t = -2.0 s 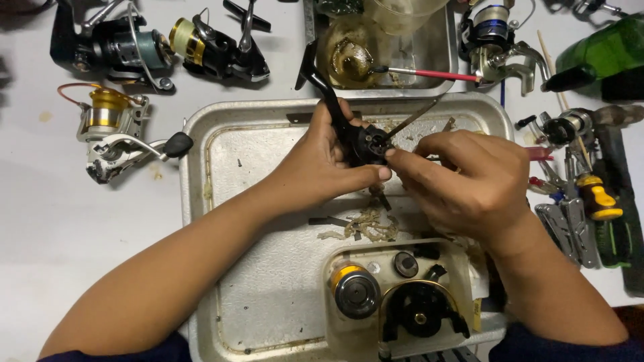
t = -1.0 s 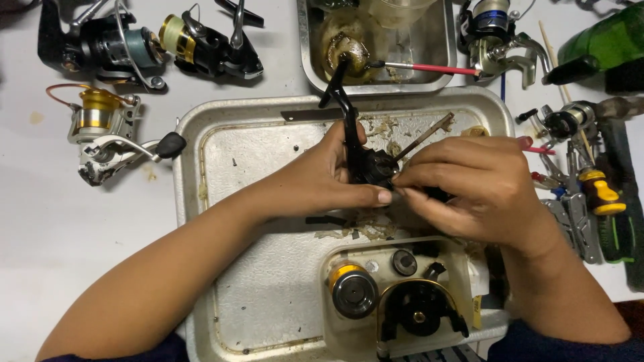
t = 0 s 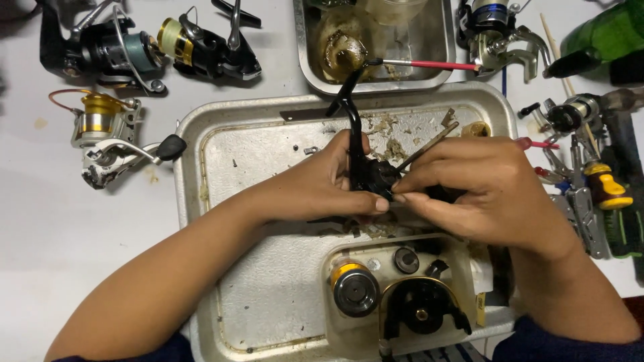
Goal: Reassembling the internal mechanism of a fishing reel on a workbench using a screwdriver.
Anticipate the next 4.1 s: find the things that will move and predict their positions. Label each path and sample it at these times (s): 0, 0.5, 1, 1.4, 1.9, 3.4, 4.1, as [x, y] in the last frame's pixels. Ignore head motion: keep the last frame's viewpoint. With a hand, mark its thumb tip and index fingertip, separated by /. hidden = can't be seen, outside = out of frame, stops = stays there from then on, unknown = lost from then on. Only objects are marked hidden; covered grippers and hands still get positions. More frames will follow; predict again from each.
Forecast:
black fishing reel body: [371, 172] [372, 172] [370, 174] [371, 174] [369, 172] [335, 125] [331, 127]
screwdriver with translucent pink handle: [520, 144] [533, 152] [535, 153] [538, 157] [549, 162] hidden hidden
left hand: [384, 204]/[382, 150] [389, 205]/[374, 134] [385, 208]/[381, 142] [387, 208]/[384, 145] [382, 204]/[382, 150] [355, 149]/[306, 63] [345, 149]/[293, 66]
right hand: [398, 195]/[399, 191] [405, 196]/[401, 191] [403, 199]/[400, 196] [403, 202]/[399, 197] [401, 194]/[404, 194] [371, 168]/[368, 155] [366, 163]/[368, 151]

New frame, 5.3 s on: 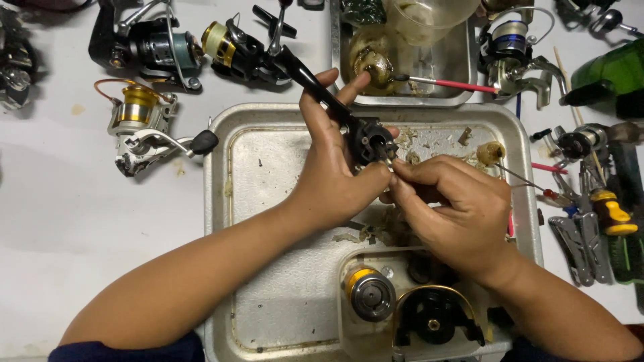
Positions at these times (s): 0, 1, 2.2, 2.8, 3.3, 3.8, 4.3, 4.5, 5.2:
screwdriver with translucent pink handle: hidden [431, 253] [442, 265] [437, 262] [432, 261] [434, 260] [447, 265] [445, 261] [449, 268]
left hand: [387, 165]/[346, 83] [381, 156]/[345, 109] [388, 156]/[319, 62] [384, 155]/[311, 74] [371, 148]/[326, 84] [376, 151]/[327, 78] [372, 153]/[325, 82] stops
right hand: [391, 173]/[397, 177] [394, 176]/[399, 170] [393, 177]/[398, 168] [395, 176]/[400, 172] [391, 172]/[394, 165] [391, 172]/[396, 165] [391, 171]/[393, 164] [389, 171]/[391, 162] [385, 172]/[386, 166]

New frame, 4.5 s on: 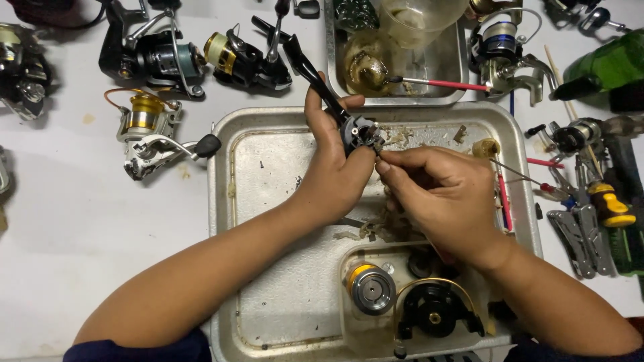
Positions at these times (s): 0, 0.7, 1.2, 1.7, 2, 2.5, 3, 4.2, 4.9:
black fishing reel body: [355, 132] [354, 131] [357, 135] [361, 139] [364, 143] [362, 140] [363, 141] [371, 151] [370, 153]
screwdriver with translucent pink handle: [439, 250] [442, 256] [424, 241] [425, 248] [422, 246] [426, 247] [409, 255] [406, 269] [405, 260]
left hand: [365, 148]/[318, 86] [363, 149]/[318, 84] [363, 155]/[318, 83] [367, 163]/[313, 82] [374, 162]/[321, 79] [375, 161]/[317, 77] [370, 164]/[322, 72] [371, 174]/[357, 88] [378, 176]/[362, 97]
right hand: [382, 166]/[384, 157] [378, 166]/[379, 161] [376, 172]/[377, 173] [385, 184]/[377, 179] [385, 184]/[379, 180] [387, 192]/[372, 173] [384, 192]/[381, 180] [387, 199]/[376, 143] [387, 196]/[376, 146]

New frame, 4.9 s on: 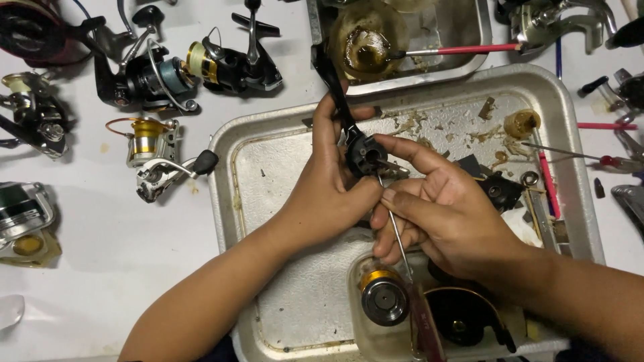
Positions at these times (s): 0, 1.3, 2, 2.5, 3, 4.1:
black fishing reel body: [362, 152] [341, 142] [350, 148] [355, 145] [364, 131] [359, 143]
screwdriver with translucent pink handle: [409, 269] [435, 265] [433, 250] [431, 237] [466, 242] [469, 257]
left hand: [374, 178]/[346, 90] [348, 166]/[303, 76] [357, 171]/[319, 80] [370, 171]/[322, 80] [385, 168]/[332, 81] [384, 165]/[327, 130]
right hand: [383, 200]/[372, 141] [411, 201]/[411, 107] [406, 190]/[402, 109] [413, 173]/[405, 103] [416, 175]/[402, 149] [406, 176]/[394, 158]

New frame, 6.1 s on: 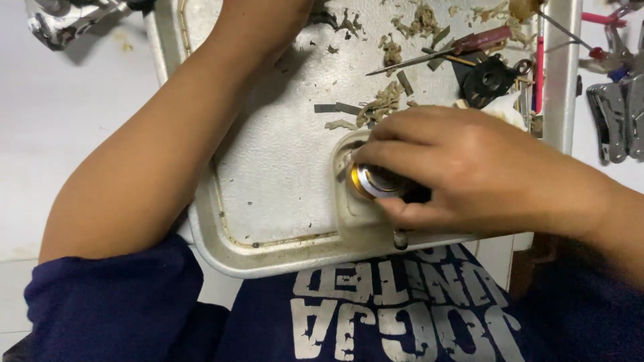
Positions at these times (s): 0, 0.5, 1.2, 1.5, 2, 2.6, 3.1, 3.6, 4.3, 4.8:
gold and silver reel spool: [378, 176] [412, 46] [352, 59] stops
right hand: [378, 202]/[356, 159] [421, 72]/outside [368, 166]/[371, 155] [367, 157]/[356, 156] [338, 150]/[333, 140] outside outside outside outside outside

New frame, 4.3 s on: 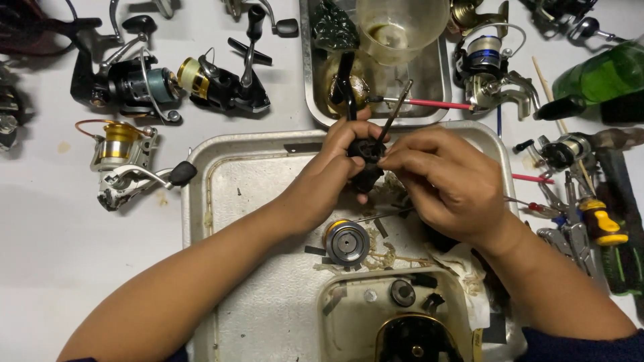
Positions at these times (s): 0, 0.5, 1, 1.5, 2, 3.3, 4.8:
black fishing reel body: [364, 155] [367, 157] [353, 145] [348, 157] [342, 150] [357, 153] [373, 163]
tiny metal spring clip: [380, 163] [386, 168] [398, 153] [381, 159] [380, 155] [396, 161] hidden
left hand: [355, 167]/[383, 139] [362, 168]/[385, 144] [381, 168]/[369, 123] [380, 170]/[379, 154] [373, 158]/[369, 157] [344, 143]/[379, 130] [368, 170]/[392, 151]
right hand: [402, 160]/[386, 161] [396, 177]/[398, 174] [405, 152]/[430, 133] [394, 162]/[418, 137] [388, 158]/[387, 149] [401, 163]/[405, 161] [396, 175]/[396, 173]

